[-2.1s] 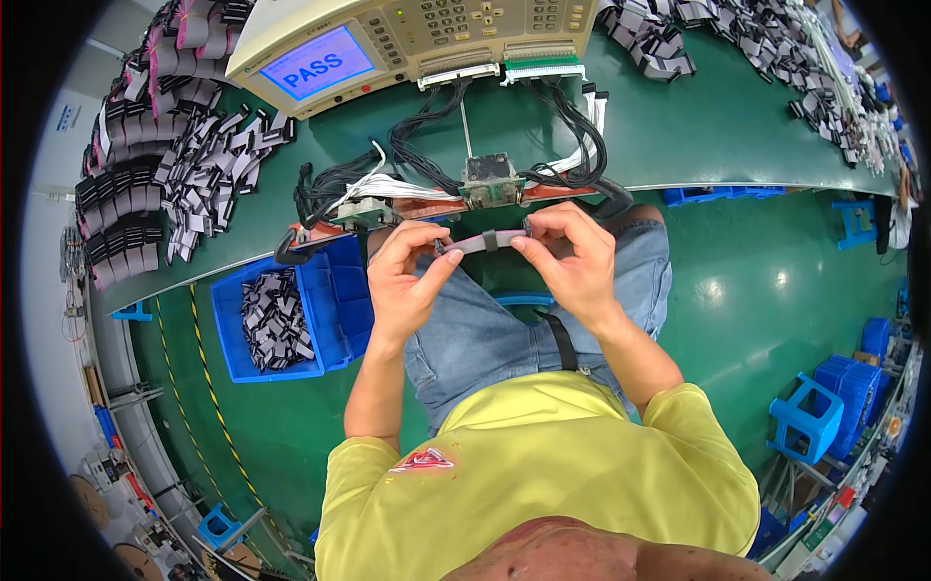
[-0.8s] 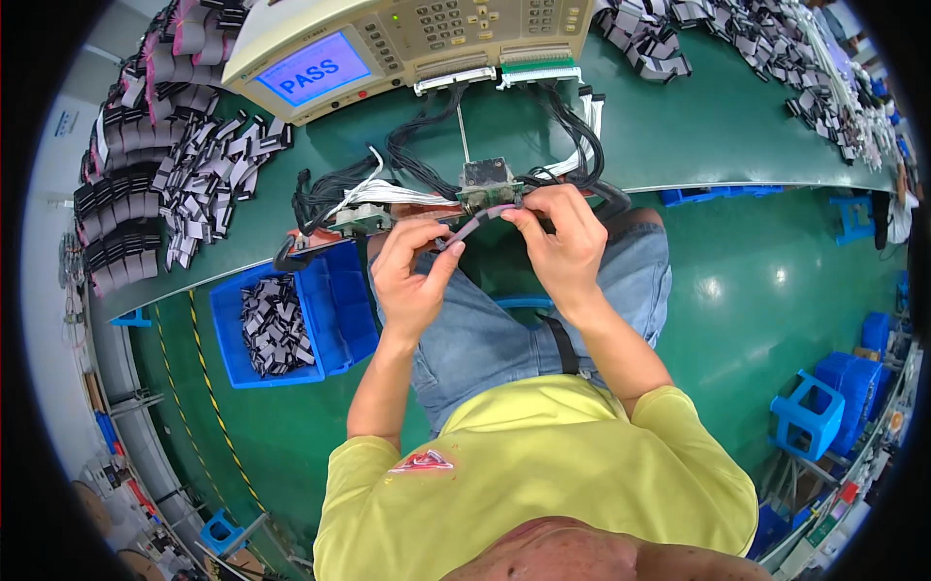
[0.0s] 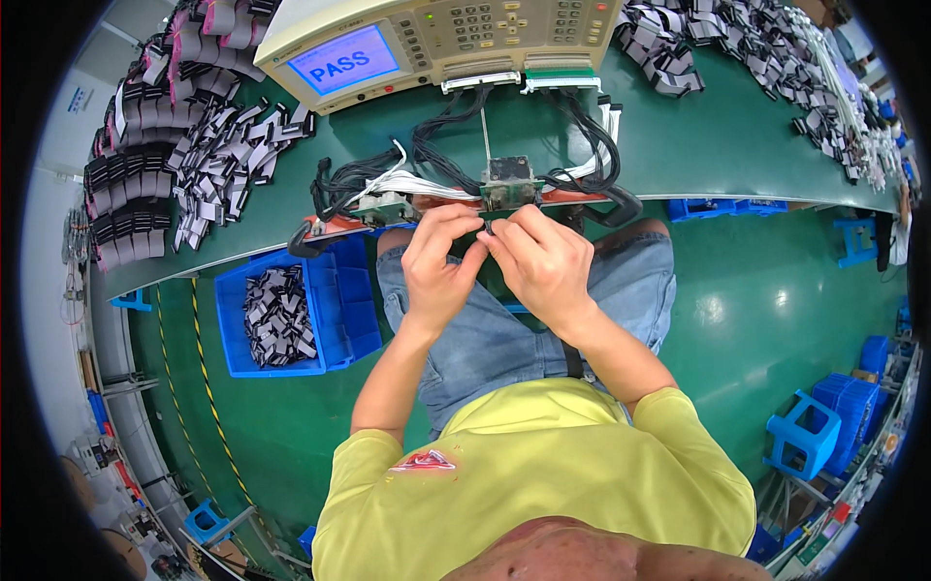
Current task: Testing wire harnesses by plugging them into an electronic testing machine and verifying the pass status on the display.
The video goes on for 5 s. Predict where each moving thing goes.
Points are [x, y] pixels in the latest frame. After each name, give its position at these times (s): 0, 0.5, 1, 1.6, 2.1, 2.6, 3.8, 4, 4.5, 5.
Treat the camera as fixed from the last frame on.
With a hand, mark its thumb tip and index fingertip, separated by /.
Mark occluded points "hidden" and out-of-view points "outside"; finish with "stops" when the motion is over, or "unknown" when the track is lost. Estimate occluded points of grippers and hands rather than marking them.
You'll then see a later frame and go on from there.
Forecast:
grey ribbon cable with black connectors: [490, 227] [494, 212] [491, 210] [490, 210] [490, 209] [490, 212] [494, 215] [493, 213] [490, 208] [503, 227]
left hand: [484, 239]/[477, 221] [490, 229]/[480, 211] [488, 224]/[479, 212] [488, 222]/[478, 213] [487, 222]/[477, 212] [486, 227]/[477, 214] [484, 229]/[480, 217] [485, 227]/[482, 219] [488, 221]/[481, 217] [471, 234]/[458, 234]
right hand: [487, 237]/[501, 234] [493, 221]/[505, 217] [491, 219]/[503, 217] [489, 218]/[503, 219] [488, 219]/[509, 225] [488, 225]/[509, 228] [502, 225]/[507, 217] [500, 226]/[506, 218] [498, 221]/[502, 214] [515, 226]/[527, 215]

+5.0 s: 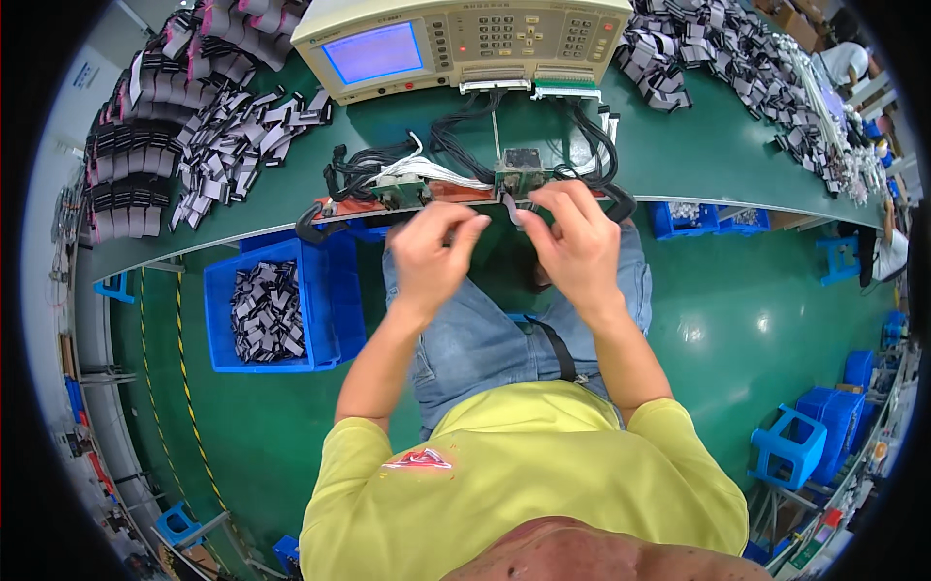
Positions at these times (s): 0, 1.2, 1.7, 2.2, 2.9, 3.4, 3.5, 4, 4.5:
grey ribbon cable with black connectors: hidden [282, 143] [290, 128] [269, 130] [246, 169] [509, 228] [515, 242] [535, 274] [514, 204]
left hand: [482, 219]/[470, 218] [292, 147]/[278, 155] [279, 143]/[277, 118] [263, 146]/[253, 132] [254, 155]/[274, 154] [511, 240]/[556, 232] [512, 253]/[562, 248] [495, 287]/[505, 237] [485, 213]/[473, 196]
right hand: [524, 213]/[536, 201] [511, 208]/[534, 214] [510, 212]/[531, 218] [495, 335]/[524, 333] [639, 180]/[652, 159] [525, 289]/[539, 266] [531, 295]/[541, 272] [581, 262]/[555, 257] [545, 206]/[555, 193]

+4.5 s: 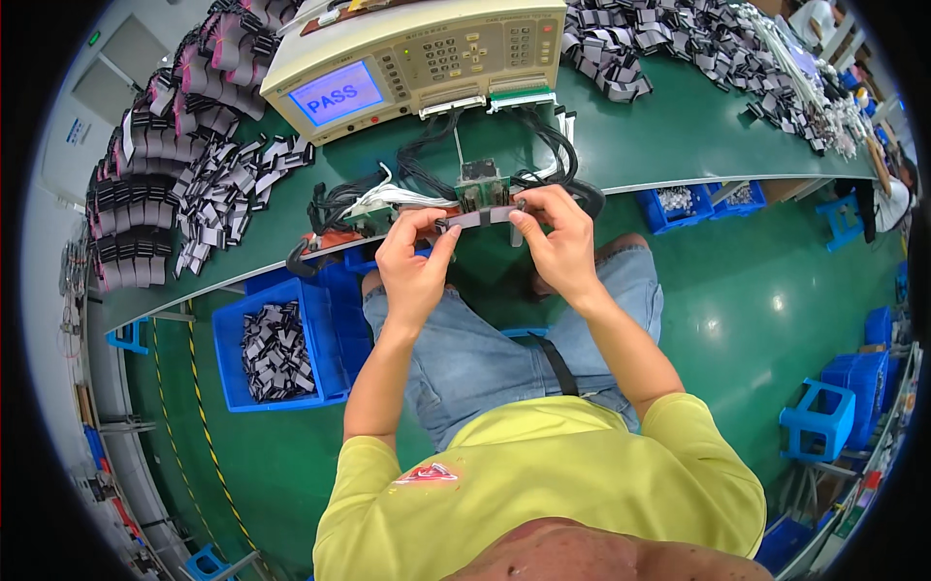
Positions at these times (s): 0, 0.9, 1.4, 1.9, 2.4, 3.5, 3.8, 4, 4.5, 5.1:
grey ribbon cable with black connectors: [482, 216] [475, 210] [467, 243] [463, 208] [465, 207] [483, 217] [481, 217] [480, 217] [475, 210] [554, 226]
grey ribbon cable with black connectors: hidden hidden hidden hidden hidden [278, 176] [279, 183] [267, 187] [258, 190] [255, 195]
left hand: [455, 229]/[442, 215] [451, 228]/[437, 206] [463, 251]/[458, 231] [462, 223]/[455, 209] [462, 221]/[455, 206] [278, 184]/[268, 169] [281, 187]/[274, 177] [267, 185]/[263, 183] [258, 187]/[255, 188] [257, 188]/[254, 188]
right hand: [512, 214]/[519, 200] [505, 198]/[519, 192] [464, 254]/[472, 233] [463, 213]/[474, 212] [462, 212]/[475, 212] [475, 226]/[491, 219] [474, 226]/[491, 221] [474, 226]/[491, 222] [474, 236]/[494, 228] [551, 242]/[580, 242]

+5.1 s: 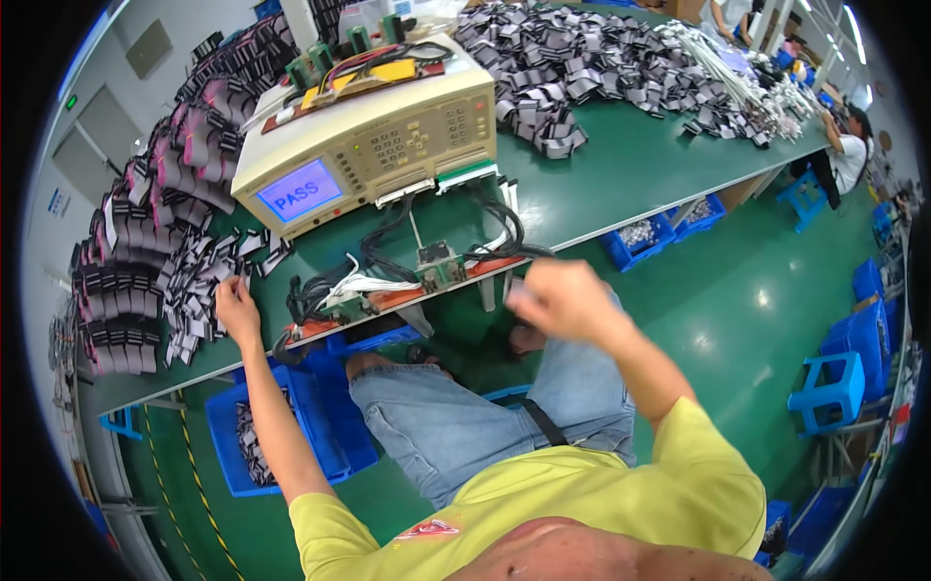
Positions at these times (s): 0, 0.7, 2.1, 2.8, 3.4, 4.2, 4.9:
grey ribbon cable with black connectors: [237, 285] [229, 300] [448, 294] [439, 289] [436, 286] [434, 288] [432, 280]
left hand: [238, 278]/[235, 279] [231, 291]/[227, 289] [429, 314]/[414, 305] [420, 305]/[405, 286] [422, 307]/[406, 288] [438, 300]/[425, 285] [432, 290]/[424, 280]
right hand: [513, 304]/[541, 299] [527, 288]/[529, 273] [470, 294]/[476, 275] [465, 279]/[477, 270] [461, 273]/[475, 264] [434, 291]/[451, 293] [428, 284]/[448, 285]

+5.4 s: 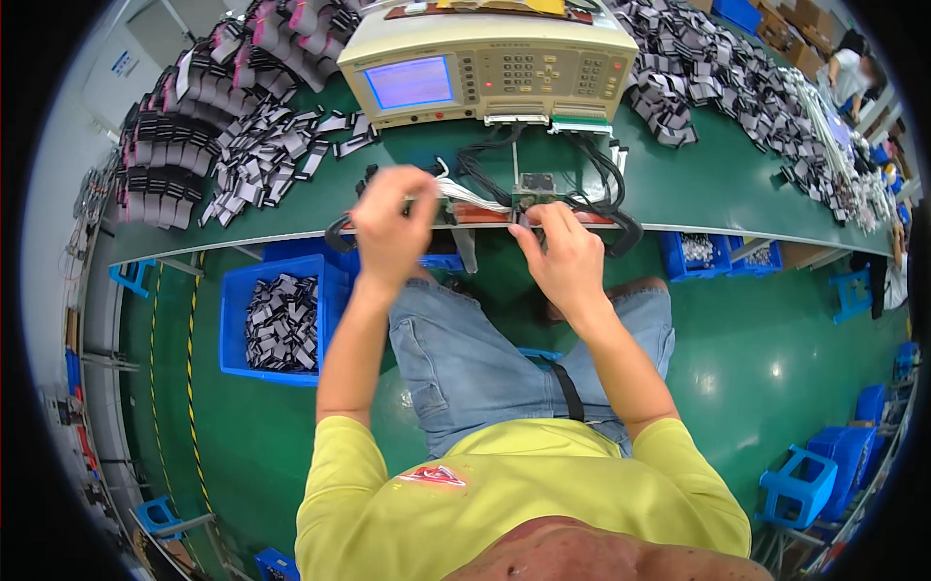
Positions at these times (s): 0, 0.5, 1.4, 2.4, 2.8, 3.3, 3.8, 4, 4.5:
grey ribbon cable with black connectors: [522, 219] [531, 227] [526, 223] [619, 236] [670, 85] hidden hidden hidden hidden
grey ribbon cable with black connectors: hidden [316, 159] [311, 161] [309, 159] [309, 160] [383, 167] [528, 264] [521, 250] [515, 226]
left hand: [431, 184]/[423, 178] [318, 168]/[307, 162] [321, 157]/[311, 161] [314, 170]/[308, 164] [314, 169]/[308, 165] [359, 195]/[349, 182] [503, 267]/[494, 246] [497, 254]/[483, 241] [494, 239]/[483, 214]
right hand: [515, 227]/[534, 222] [523, 236]/[536, 225] [525, 244]/[542, 239] [610, 252]/[636, 257] [666, 96]/[679, 78] [606, 279]/[614, 259] [555, 275]/[555, 262] [543, 264]/[552, 247] [545, 229]/[561, 222]

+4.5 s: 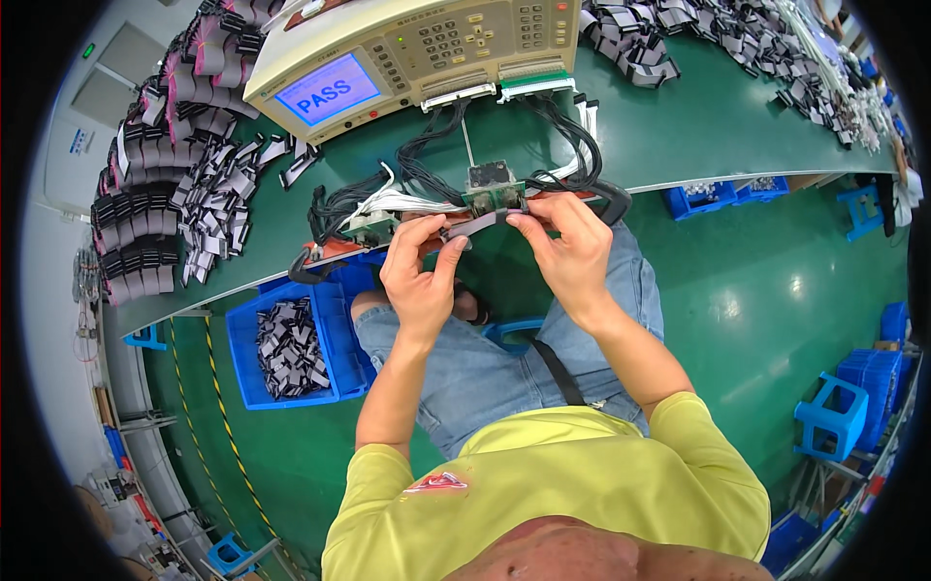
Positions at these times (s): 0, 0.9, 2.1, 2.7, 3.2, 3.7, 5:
left hand: [460, 240]/[441, 218] [462, 238]/[442, 218] [477, 230]/[469, 217] [474, 225]/[464, 210] [472, 216]/[463, 208] [280, 183]/[272, 180] [301, 198]/[299, 182]
right hand: [515, 218]/[532, 207] [517, 207]/[535, 201] [476, 226]/[490, 222] [473, 219]/[489, 221] [472, 211]/[492, 217] [474, 226]/[490, 217] [489, 227]/[502, 217]

